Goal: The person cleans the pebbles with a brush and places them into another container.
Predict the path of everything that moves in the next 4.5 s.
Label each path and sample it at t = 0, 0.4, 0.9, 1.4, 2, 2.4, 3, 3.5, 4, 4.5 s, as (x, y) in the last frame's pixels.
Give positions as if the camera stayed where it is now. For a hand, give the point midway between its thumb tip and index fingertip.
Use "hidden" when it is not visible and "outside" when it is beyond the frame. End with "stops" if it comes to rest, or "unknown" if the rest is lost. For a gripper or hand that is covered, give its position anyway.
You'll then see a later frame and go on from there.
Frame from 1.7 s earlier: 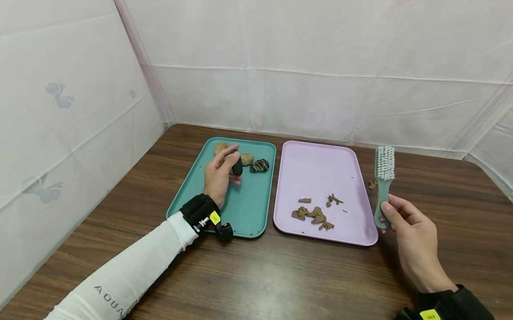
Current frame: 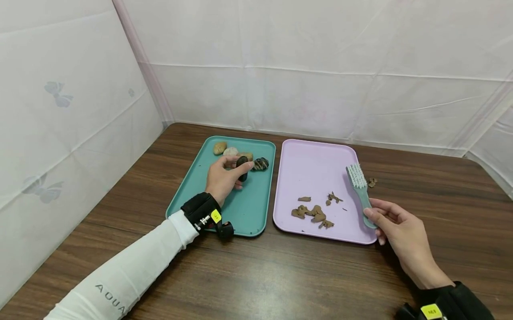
left hand: (238, 161) (239, 163) (239, 164) (241, 166) (241, 168) (242, 169) stops

